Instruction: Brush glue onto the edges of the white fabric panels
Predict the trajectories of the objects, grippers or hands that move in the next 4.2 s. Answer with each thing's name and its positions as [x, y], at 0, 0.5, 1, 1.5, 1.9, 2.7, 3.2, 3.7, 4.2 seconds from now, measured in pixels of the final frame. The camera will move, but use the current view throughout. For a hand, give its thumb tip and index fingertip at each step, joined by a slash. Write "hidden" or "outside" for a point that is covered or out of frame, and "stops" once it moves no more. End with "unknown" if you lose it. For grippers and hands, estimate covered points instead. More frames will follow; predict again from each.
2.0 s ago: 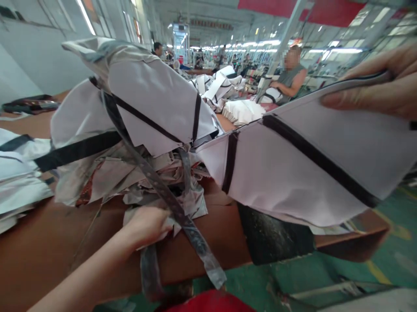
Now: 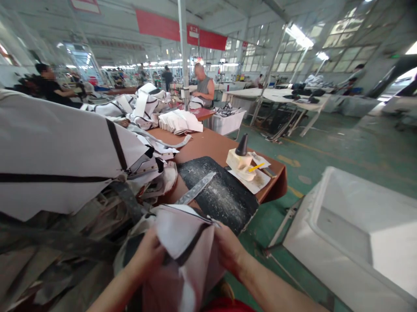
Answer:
white fabric panel with black stripes: [182, 251] [183, 209] [220, 182] [213, 187] [220, 169] stops
right hand: [209, 219]/[203, 226] [183, 225]/[171, 232] [235, 202]/[233, 204] [243, 191]/[244, 196] [258, 161]/[255, 161] [247, 161]/[249, 165] [250, 161]/[249, 164] [255, 163]/[251, 165] [260, 166]/[258, 169]

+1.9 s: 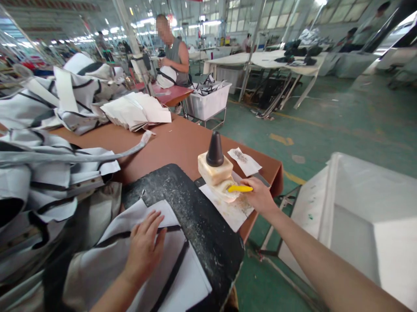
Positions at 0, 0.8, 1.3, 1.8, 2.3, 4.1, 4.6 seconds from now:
yellow glue brush: [240, 189] [240, 189] [240, 189] [240, 189] [240, 189] [221, 191] [223, 187]
left hand: [164, 228]/[166, 215] [210, 188]/[219, 171] [210, 190]/[218, 171] [211, 188]/[217, 171] [214, 192]/[219, 172] [226, 189]/[227, 190] [232, 184]/[232, 184]
right hand: [244, 186]/[240, 184] [226, 184]/[230, 188] [231, 185]/[229, 188] [238, 189]/[233, 191] [247, 195]/[244, 198] [240, 171]/[237, 179] [243, 184]/[243, 186]

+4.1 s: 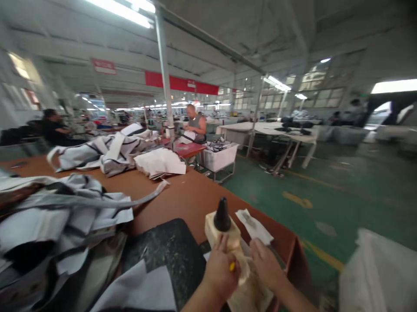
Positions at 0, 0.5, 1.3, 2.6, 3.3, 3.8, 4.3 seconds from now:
yellow glue brush: [233, 266] [235, 261] [239, 264] [237, 255] stops
left hand: [239, 265]/[239, 266] [244, 258]/[245, 258] [246, 264]/[246, 267] [245, 252]/[247, 258] [244, 253]/[245, 257] [245, 252]/[244, 259] [247, 252]/[244, 262]
right hand: [252, 243]/[250, 253] [257, 261]/[258, 265] unknown

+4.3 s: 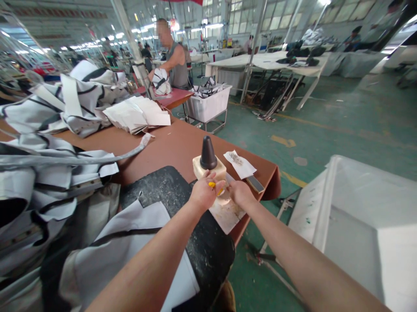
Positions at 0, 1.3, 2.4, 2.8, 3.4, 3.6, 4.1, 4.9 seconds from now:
stringy scrap of dried glue: hidden [234, 203] hidden hidden hidden hidden [245, 205] [247, 192]
left hand: [223, 182]/[221, 189] [222, 182]/[221, 189] [220, 184]/[212, 184] [219, 183]/[212, 182] [218, 183]/[212, 181] [218, 183]/[214, 180] [219, 182]/[215, 176] [221, 182]/[216, 177]
right hand: [228, 188]/[228, 193] [235, 199]/[234, 203] [217, 206]/[216, 207] [212, 218]/[211, 219] [241, 211]/[239, 212] [238, 202]/[238, 191] [245, 202]/[242, 203] [247, 181]/[251, 185]

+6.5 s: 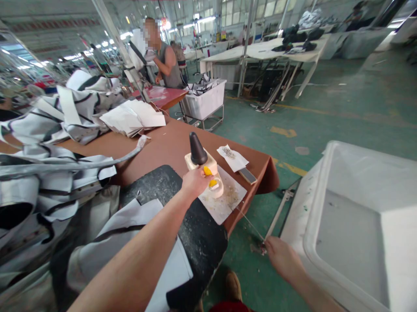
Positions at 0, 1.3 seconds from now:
yellow glue brush: [210, 176] [228, 186]
stringy scrap of dried glue: [263, 244] outside
left hand: [212, 176]/[208, 177] [294, 302]/[287, 305]
right hand: [267, 240]/[267, 248] outside

